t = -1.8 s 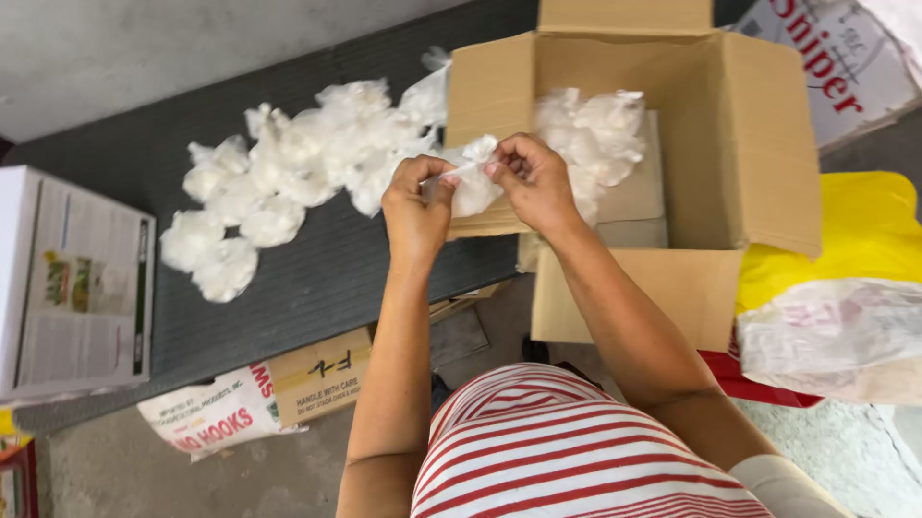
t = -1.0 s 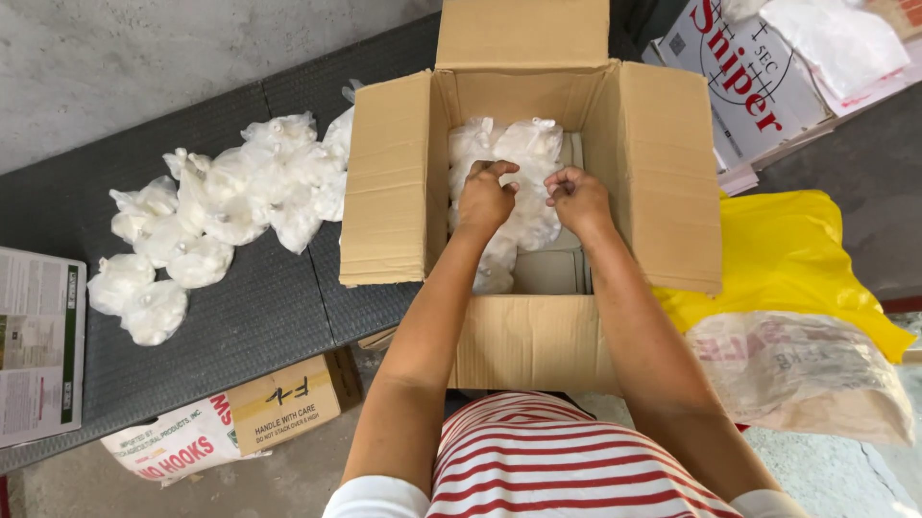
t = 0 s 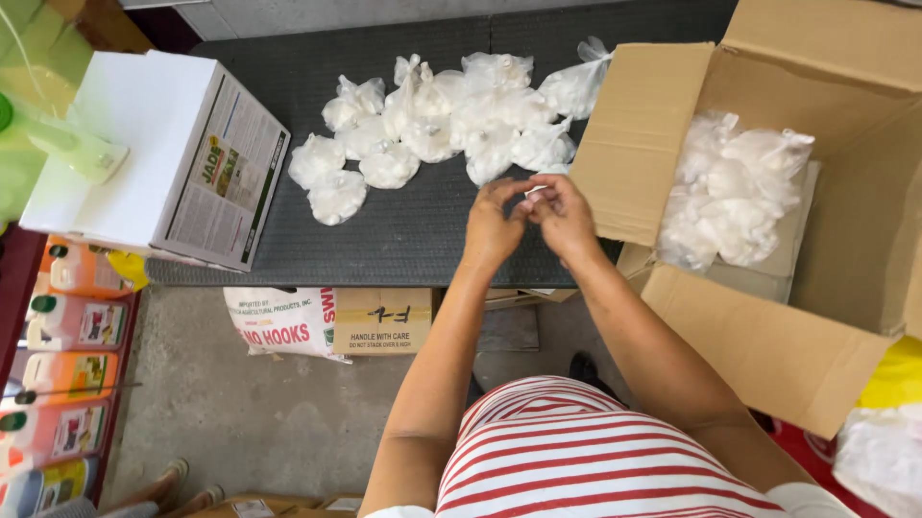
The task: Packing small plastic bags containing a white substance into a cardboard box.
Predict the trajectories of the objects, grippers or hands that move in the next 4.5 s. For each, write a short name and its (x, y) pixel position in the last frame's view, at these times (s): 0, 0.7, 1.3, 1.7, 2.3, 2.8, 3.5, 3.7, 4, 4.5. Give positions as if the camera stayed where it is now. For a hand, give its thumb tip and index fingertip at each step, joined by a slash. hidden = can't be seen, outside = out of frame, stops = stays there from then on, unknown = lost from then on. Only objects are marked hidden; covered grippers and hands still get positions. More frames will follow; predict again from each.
small knotted bag of white substance: (537, 196) (537, 196) (564, 187) (555, 210) (511, 235) (634, 190) (763, 286) (740, 276) stops
left hand: (530, 206)/(531, 185) (552, 216)/(552, 192) (566, 213)/(570, 181) (542, 218)/(543, 211) (499, 218)/(501, 214) (641, 169)/(645, 164) (776, 255)/(778, 253) (767, 218)/(771, 218) (622, 166)/(619, 157) (483, 157)/(479, 143)
right hand: (533, 197)/(533, 183) (566, 229)/(575, 232) (578, 216)/(587, 212) (557, 225)/(565, 217) (516, 226)/(522, 225) (639, 174)/(648, 175) (790, 271)/(788, 265) (773, 232)/(772, 221) (626, 168)/(625, 154) (495, 148)/(498, 131)

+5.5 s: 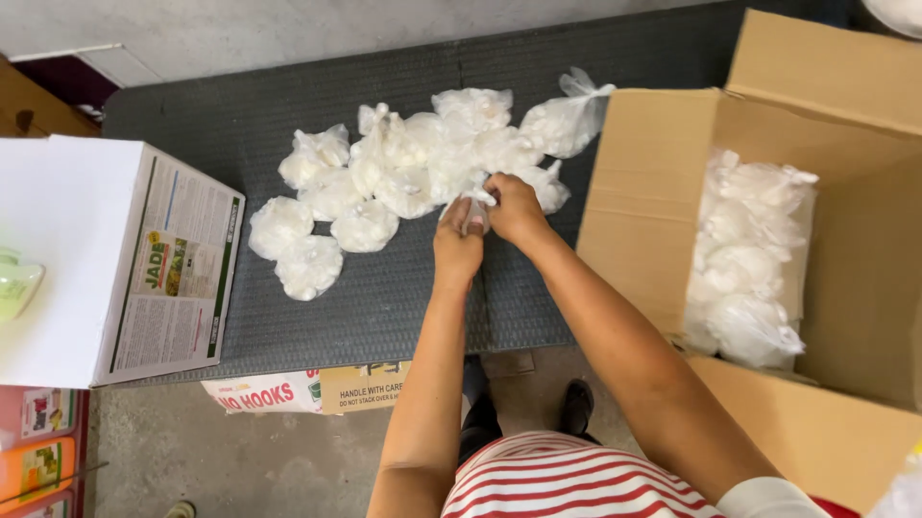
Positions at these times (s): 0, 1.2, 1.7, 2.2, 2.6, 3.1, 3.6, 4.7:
small knotted bag of white substance: (470, 206) (823, 348) (812, 359) stops
small knotted bag of white substance: (543, 187) (543, 187) (543, 187) (543, 187) (539, 201) (535, 220) (529, 193) (774, 285)
left hand: (477, 218)/(466, 198) (857, 366)/(860, 347) (834, 335)/(833, 313) (791, 300)/(791, 267) (567, 229)/(551, 199) (537, 232)/(529, 198) (537, 201)/(536, 197) (858, 317)/(858, 313)
right hand: (487, 204)/(488, 188) (910, 315)/(895, 309) (868, 316)/(869, 312) (791, 275)/(801, 261) (591, 211)/(591, 194) (553, 201)/(546, 190) (566, 179)/(565, 167) (892, 307)/(898, 289)

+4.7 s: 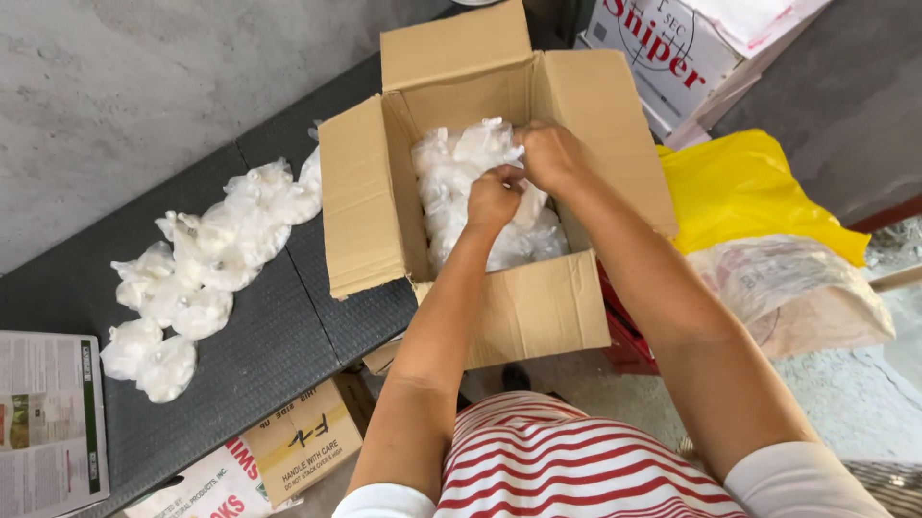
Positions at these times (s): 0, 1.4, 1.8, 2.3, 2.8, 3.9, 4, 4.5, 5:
small knotted bag of white substance: (229, 269) (229, 269) (229, 269) (231, 278) (234, 289) (507, 133) (523, 133) (524, 117) (515, 98)
left hand: (519, 181)/(520, 178) (234, 260)/(216, 248) (204, 298)/(181, 290) (249, 298)/(206, 276) (217, 292)/(212, 286) (499, 114)/(500, 102) (514, 120)/(513, 109) (517, 116)/(520, 99) (412, 160)/(408, 134)
right hand: (522, 162)/(516, 148) (210, 252)/(208, 245) (189, 291)/(166, 271) (232, 286)/(215, 276) (221, 288)/(219, 278) (509, 120)/(518, 109) (521, 121)/(530, 111) (521, 111)/(524, 91) (415, 155)/(409, 128)

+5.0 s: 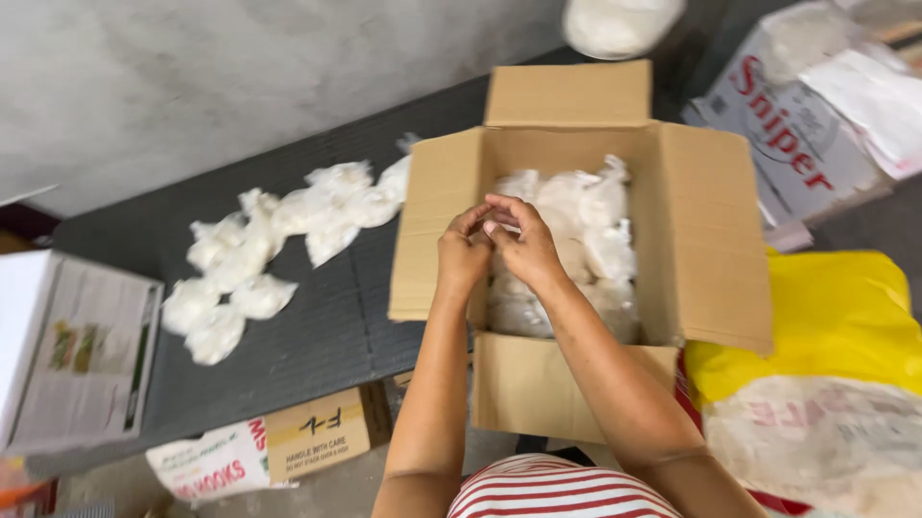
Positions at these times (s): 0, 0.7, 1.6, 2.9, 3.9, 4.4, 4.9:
small knotted bag of white substance: (262, 296) (262, 296) (257, 302) (254, 339) (538, 264) (518, 249) hidden
left hand: (484, 229)/(488, 205) (190, 407)/(178, 388) (227, 317)/(211, 303) (181, 354)/(176, 351) (511, 253)/(511, 252) (502, 233)/(499, 228) (452, 240)/(443, 230)
right hand: (489, 228)/(490, 201) (189, 408)/(176, 385) (256, 307)/(265, 283) (251, 326)/(253, 324) (560, 255)/(562, 255) (531, 232)/(529, 228) (490, 222)/(490, 217)

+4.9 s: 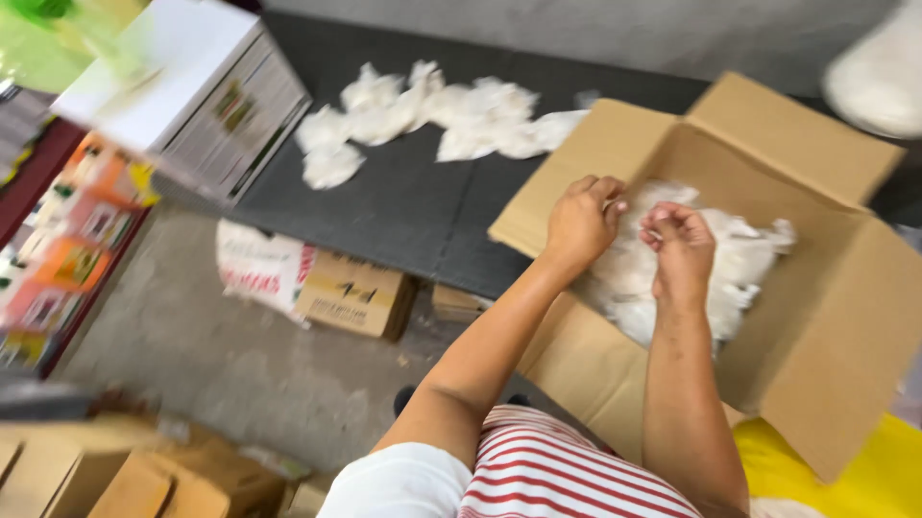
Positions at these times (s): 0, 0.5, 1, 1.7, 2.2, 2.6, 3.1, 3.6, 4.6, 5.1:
small knotted bag of white substance: (331, 164) (331, 164) (331, 164) (326, 162) (338, 176) (336, 190) (375, 168) (624, 251) (643, 306) hidden
left hand: (620, 204)/(620, 190) (369, 184)/(364, 175) (247, 182)/(244, 175) (313, 178)/(309, 162) (319, 184)/(319, 176) (307, 184)/(317, 180) (329, 169)/(348, 158) (590, 237)/(609, 231) (662, 272)/(661, 263) (630, 248)/(639, 232)
right hand: (656, 212)/(659, 208) (409, 191)/(410, 187) (281, 174)/(283, 171) (321, 158)/(327, 153) (351, 176)/(349, 177) (345, 175)/(344, 174) (395, 166)/(396, 167) (654, 261)/(654, 261) (675, 289)/(674, 285) (634, 252)/(633, 249)

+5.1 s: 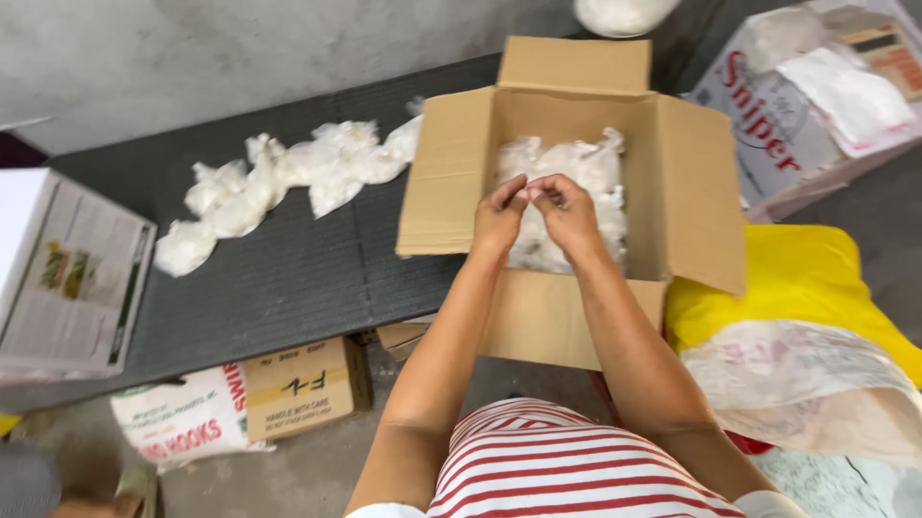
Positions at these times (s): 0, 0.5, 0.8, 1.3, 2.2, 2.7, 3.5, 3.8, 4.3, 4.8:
larger knotted bag of white substance: (406, 140) (406, 140) (406, 140) (406, 140) (397, 130) (399, 127) (334, 142) (393, 178) (558, 194) (515, 210)
left hand: (525, 192)/(524, 177) (334, 228)/(328, 209) (295, 255)/(288, 237) (321, 177)/(312, 166) (407, 138)/(404, 124) (388, 135)/(395, 128) (317, 136)/(322, 123) (372, 167)/(385, 158) (545, 175)/(555, 172) (503, 193)/(495, 178)
right hand: (530, 193)/(528, 191) (336, 227)/(336, 226) (298, 253)/(295, 252) (318, 175)/(319, 170) (408, 133)/(412, 101) (401, 117)/(402, 110) (337, 119)/(342, 111) (403, 152)/(409, 144) (574, 172)/(581, 166) (520, 192)/(527, 179)

